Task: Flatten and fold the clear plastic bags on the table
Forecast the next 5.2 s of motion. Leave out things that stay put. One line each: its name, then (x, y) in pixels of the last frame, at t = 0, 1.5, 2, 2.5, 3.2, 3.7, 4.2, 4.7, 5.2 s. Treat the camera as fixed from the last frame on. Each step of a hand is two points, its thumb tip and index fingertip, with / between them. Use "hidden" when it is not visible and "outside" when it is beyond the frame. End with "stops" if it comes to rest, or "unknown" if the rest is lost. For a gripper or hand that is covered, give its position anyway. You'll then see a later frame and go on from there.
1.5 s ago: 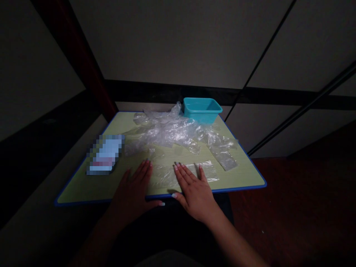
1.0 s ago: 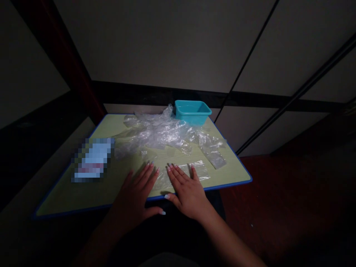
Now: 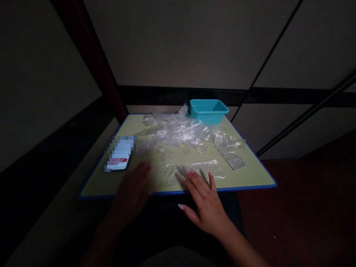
left hand: (149, 188)/(151, 167) (157, 204)/(159, 186) (150, 200)/(156, 184) (147, 199)/(149, 179) (116, 179)/(136, 170) (115, 179)/(138, 169) (140, 175)/(158, 167) (149, 165)/(162, 157) (146, 166)/(162, 160)
right hand: (184, 204)/(182, 178) (172, 192)/(171, 174) (156, 202)/(155, 181) (155, 197)/(155, 172) (152, 206)/(150, 187) (154, 196)/(155, 171) (182, 183)/(187, 159) (173, 203)/(165, 180) (180, 161)/(177, 157)

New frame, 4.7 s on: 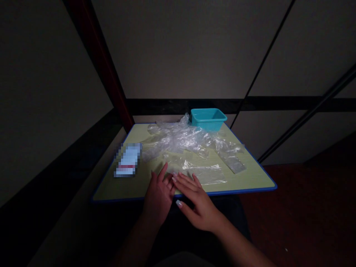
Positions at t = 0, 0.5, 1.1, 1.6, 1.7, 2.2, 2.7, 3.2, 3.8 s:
left hand: (156, 169)/(167, 162) (153, 171)/(167, 165) (152, 171)/(166, 165) (153, 171)/(169, 165) (158, 171)/(171, 167) (166, 171)/(175, 167) unknown
right hand: (179, 204)/(172, 182) (184, 166)/(181, 162) (190, 183)/(181, 168) (191, 188)/(189, 168) (188, 191)/(185, 171) (187, 196)/(184, 173) (187, 197)/(186, 175) (188, 199)/(186, 172) (195, 154)/(192, 169)

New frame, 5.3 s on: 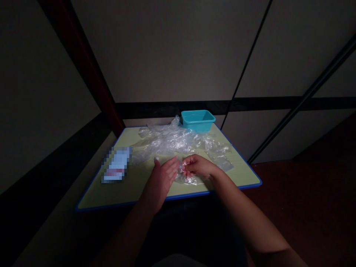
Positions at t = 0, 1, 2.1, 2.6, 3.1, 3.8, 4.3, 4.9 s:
clear plastic bag: (191, 174) (195, 175) (193, 169) (193, 169) (193, 170) (193, 169) (199, 169) (201, 171)
left hand: (158, 157)/(176, 157) (190, 200)/(191, 180) (184, 181)/(187, 165) (179, 175)/(180, 161) (178, 172)/(178, 160) (183, 175)/(183, 161) (200, 183)/(199, 165) (204, 199)/(204, 175)
right hand: (180, 172)/(184, 171) (195, 168)/(191, 163) (203, 160)/(200, 156) (182, 182)/(184, 167) (180, 180)/(182, 165) (179, 181)/(181, 163) (216, 175)/(213, 164) (209, 184)/(209, 165)

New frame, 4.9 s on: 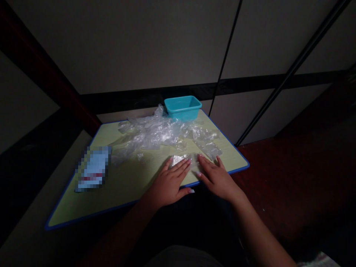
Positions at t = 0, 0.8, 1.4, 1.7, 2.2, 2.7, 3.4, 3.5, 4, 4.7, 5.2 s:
left hand: (194, 191)/(193, 166) (197, 194)/(201, 173) (197, 194)/(204, 176) (196, 194)/(203, 176) (196, 190)/(201, 170) (196, 185)/(197, 165) (196, 185)/(196, 168) (195, 184)/(196, 169) (174, 152)/(179, 151) (175, 158)/(183, 157) (177, 159)/(181, 160)
right hand: (198, 174)/(197, 154) (196, 184)/(200, 151) (210, 176)/(199, 168) (207, 172)/(198, 168) (204, 172)/(197, 164) (204, 174)/(198, 164) (189, 169)/(189, 153) (189, 169)/(189, 154) (187, 171)/(187, 155) stops

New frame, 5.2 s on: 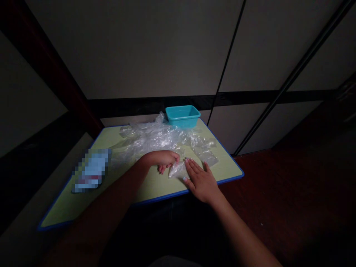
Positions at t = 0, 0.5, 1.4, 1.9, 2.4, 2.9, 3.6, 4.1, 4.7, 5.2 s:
clear plastic bag: (185, 169) (183, 169) (179, 171) (180, 172) (179, 172) (178, 172) (177, 170) (177, 172) (175, 171) (178, 172)
left hand: (174, 165)/(178, 166) (175, 166)/(170, 169) (164, 169)/(164, 166) (170, 170)/(164, 165) (170, 171)/(165, 167) (170, 171)/(170, 170) (162, 179)/(165, 165) (171, 200)/(172, 171) (173, 204)/(173, 171) (171, 208)/(174, 176)
right hand: (183, 178)/(185, 161) (182, 179)/(181, 162) (178, 182)/(177, 163) (192, 186)/(190, 173) (190, 186)/(186, 172) (190, 186)/(186, 173) (190, 187)/(186, 171) (186, 178)/(184, 160) (178, 177)/(175, 163) (174, 160)/(172, 162)

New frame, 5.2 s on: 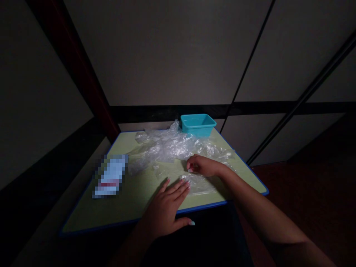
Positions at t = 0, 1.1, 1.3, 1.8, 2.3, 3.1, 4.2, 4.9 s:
left hand: (192, 223)/(194, 188) (192, 224)/(193, 188) (192, 223)/(193, 188) (194, 222)/(192, 189) (193, 222)/(192, 188) (191, 227)/(187, 183) (195, 218)/(191, 177) (194, 216)/(185, 174)
right hand: (191, 170)/(189, 172) (190, 177)/(190, 177) (189, 175)/(189, 173) (188, 185)/(175, 176) (190, 183)/(182, 166) (183, 192)/(184, 173) (185, 189)/(185, 172) (192, 187)/(192, 169)

